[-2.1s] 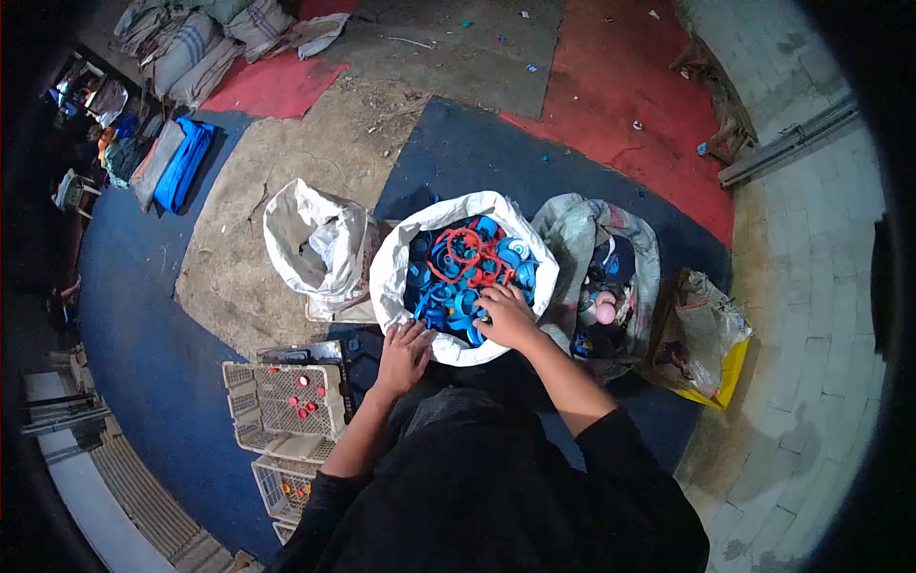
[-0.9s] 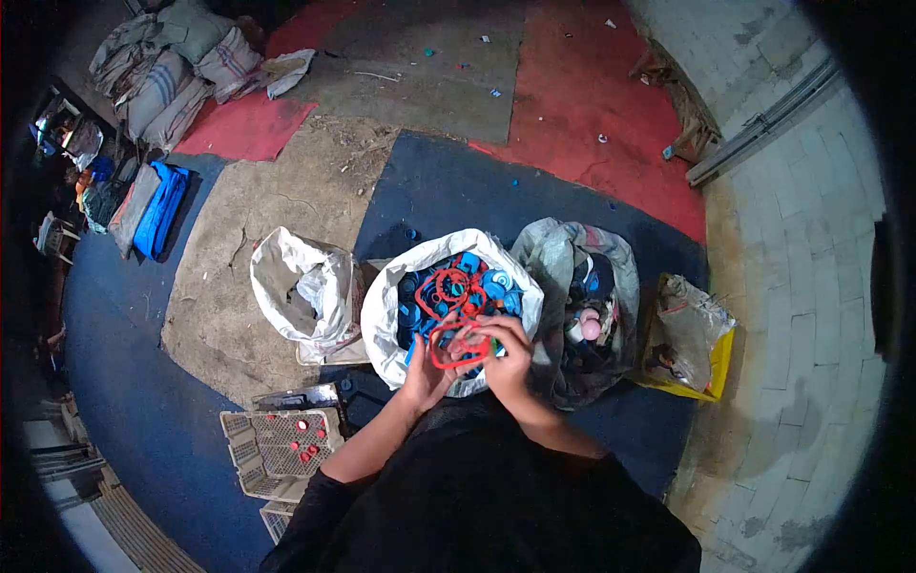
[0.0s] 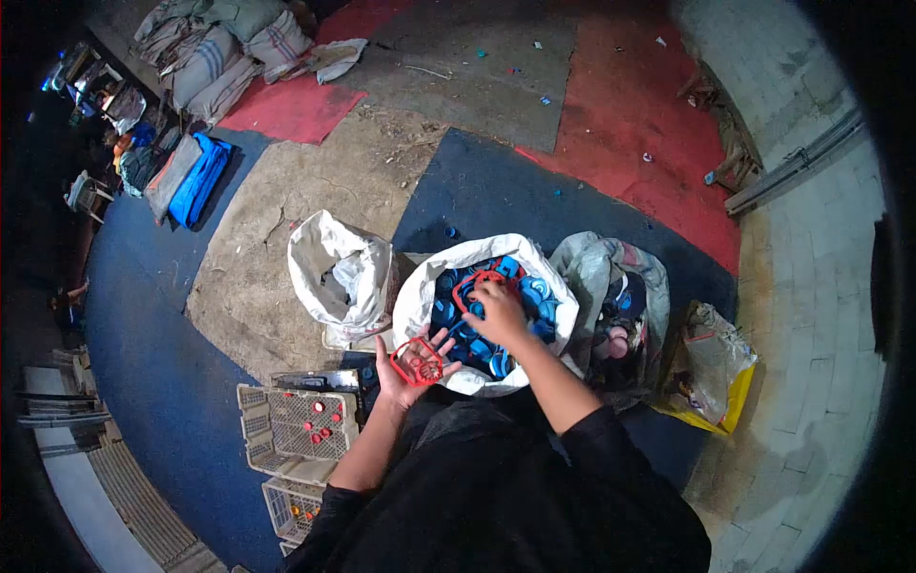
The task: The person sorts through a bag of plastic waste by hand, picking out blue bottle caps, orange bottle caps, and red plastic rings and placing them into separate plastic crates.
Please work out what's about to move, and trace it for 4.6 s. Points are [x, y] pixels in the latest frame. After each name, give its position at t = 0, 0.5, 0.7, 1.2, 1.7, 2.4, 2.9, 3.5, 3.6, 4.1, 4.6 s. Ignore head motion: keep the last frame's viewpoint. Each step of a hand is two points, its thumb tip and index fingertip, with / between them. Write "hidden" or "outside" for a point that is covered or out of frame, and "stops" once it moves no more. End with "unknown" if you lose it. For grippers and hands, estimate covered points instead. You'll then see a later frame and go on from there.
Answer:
bunch of red plastic rings: [417, 362] [424, 364] [437, 363] [432, 364] [439, 359] [470, 356] [457, 347] [457, 347] [456, 348] [433, 349] [427, 355]
red plastic ring with handle: [475, 291] [521, 333] [518, 340] [504, 335] [523, 304] [512, 336] [507, 323] [466, 324] [458, 325] hidden hidden
left hand: [375, 336]/[431, 326] [389, 336]/[437, 330] [415, 333]/[448, 326] [410, 336]/[440, 329] [416, 327]/[451, 319] [458, 324]/[492, 328] [435, 317]/[474, 315] [447, 328]/[476, 323] [445, 332]/[473, 325] [424, 340]/[442, 325] [420, 348]/[436, 331]
right hand: [470, 316]/[476, 299] [500, 360]/[498, 344] [506, 362]/[504, 340] [513, 358]/[518, 336] [531, 317]/[535, 313] [506, 334]/[512, 328] [505, 346]/[510, 326] [470, 374]/[465, 357] [472, 368]/[467, 353] [497, 346]/[498, 335] [512, 335]/[513, 317]

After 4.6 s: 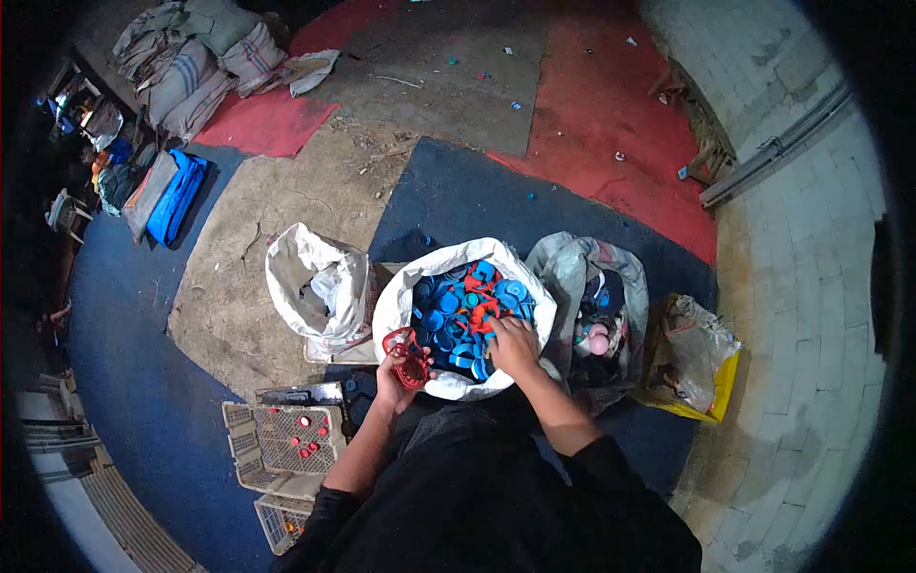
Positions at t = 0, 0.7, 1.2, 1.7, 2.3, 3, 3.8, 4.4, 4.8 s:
bunch of red plastic rings: [408, 362] [412, 363] [432, 355] [435, 347] [425, 366] [412, 360] [424, 356] [432, 345] [447, 347]
red plastic ring with handle: [482, 315] [488, 322] [459, 324] [432, 338] hidden hidden hidden hidden hidden
red plastic ring with handle: hidden hidden hidden hidden hidden [474, 295] [466, 309] [460, 309] [451, 332]
left hand: [400, 356]/[415, 338] [403, 354]/[421, 337] [411, 337]/[442, 317] [432, 350]/[438, 318] [416, 343]/[432, 331] [403, 342]/[413, 326] [412, 337]/[427, 317] [410, 325]/[435, 305] [419, 332]/[449, 312]
right hand: [492, 338]/[491, 320] [521, 321]/[516, 328] [494, 348]/[485, 353] [463, 364]/[465, 365] [428, 358]/[428, 320] [486, 303]/[485, 293] [494, 313]/[488, 314] [476, 339]/[478, 316] [452, 366]/[451, 361]

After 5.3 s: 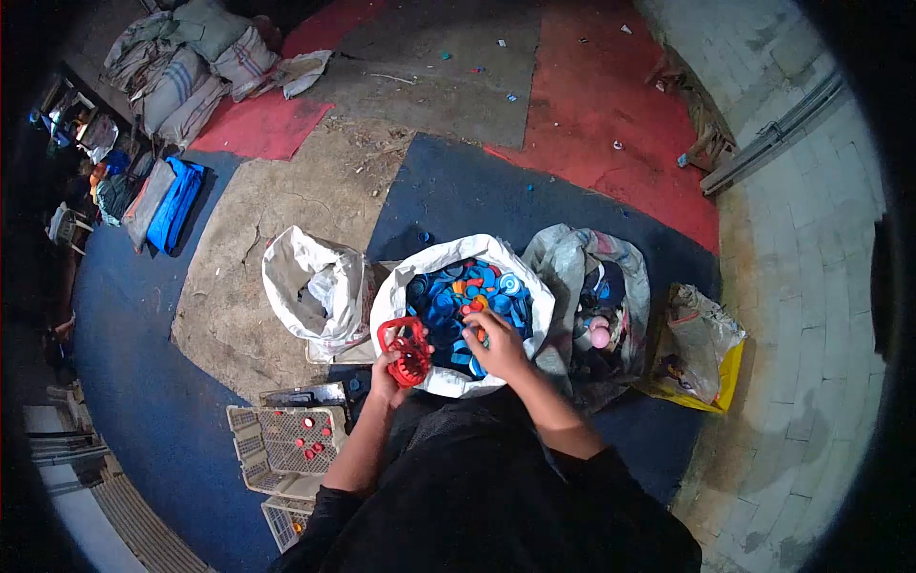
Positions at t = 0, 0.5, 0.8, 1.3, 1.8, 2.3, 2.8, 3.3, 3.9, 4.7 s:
bunch of red plastic rings: [406, 354] [378, 352] [366, 353] [366, 350] [367, 352] [370, 351] [374, 353] [389, 348] [410, 342] [441, 345]
red plastic ring with handle: hidden hidden hidden hidden hidden hidden [432, 314] [470, 300] [475, 305] [443, 335]
left hand: [396, 353]/[407, 325] [364, 352]/[378, 324] [349, 353]/[364, 324] [347, 352]/[365, 325] [347, 353]/[365, 325] [353, 349]/[375, 327] [355, 348]/[380, 326] [372, 344]/[395, 313] [398, 339]/[415, 312] [431, 337]/[440, 320]
right hand: [463, 339]/[467, 329] [450, 331]/[451, 315] [456, 352]/[450, 340] [435, 342]/[429, 325] [439, 315]/[434, 304] [424, 306]/[425, 305] [455, 304]/[450, 296] [476, 316]/[479, 314] [492, 320]/[492, 313] [451, 336]/[452, 324]

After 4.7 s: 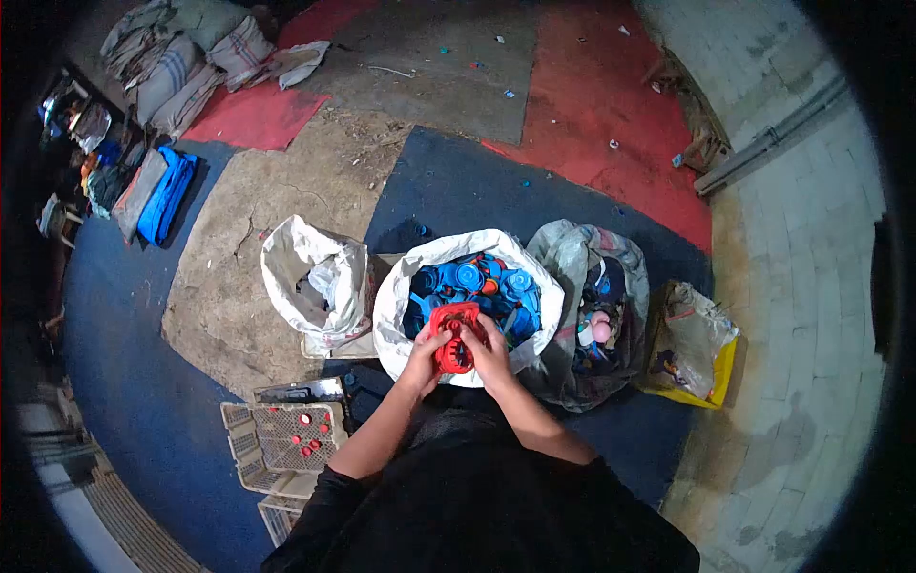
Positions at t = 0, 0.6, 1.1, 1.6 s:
bunch of red plastic rings: [455, 338] [417, 413] [361, 508] [300, 520]
left hand: [446, 329]/[455, 312] [388, 430]/[386, 412] [351, 531]/[340, 524] [290, 540]/[286, 526]
right hand: [464, 329]/[465, 317] [421, 380]/[415, 381] [353, 476]/[352, 480] [288, 497]/[289, 499]

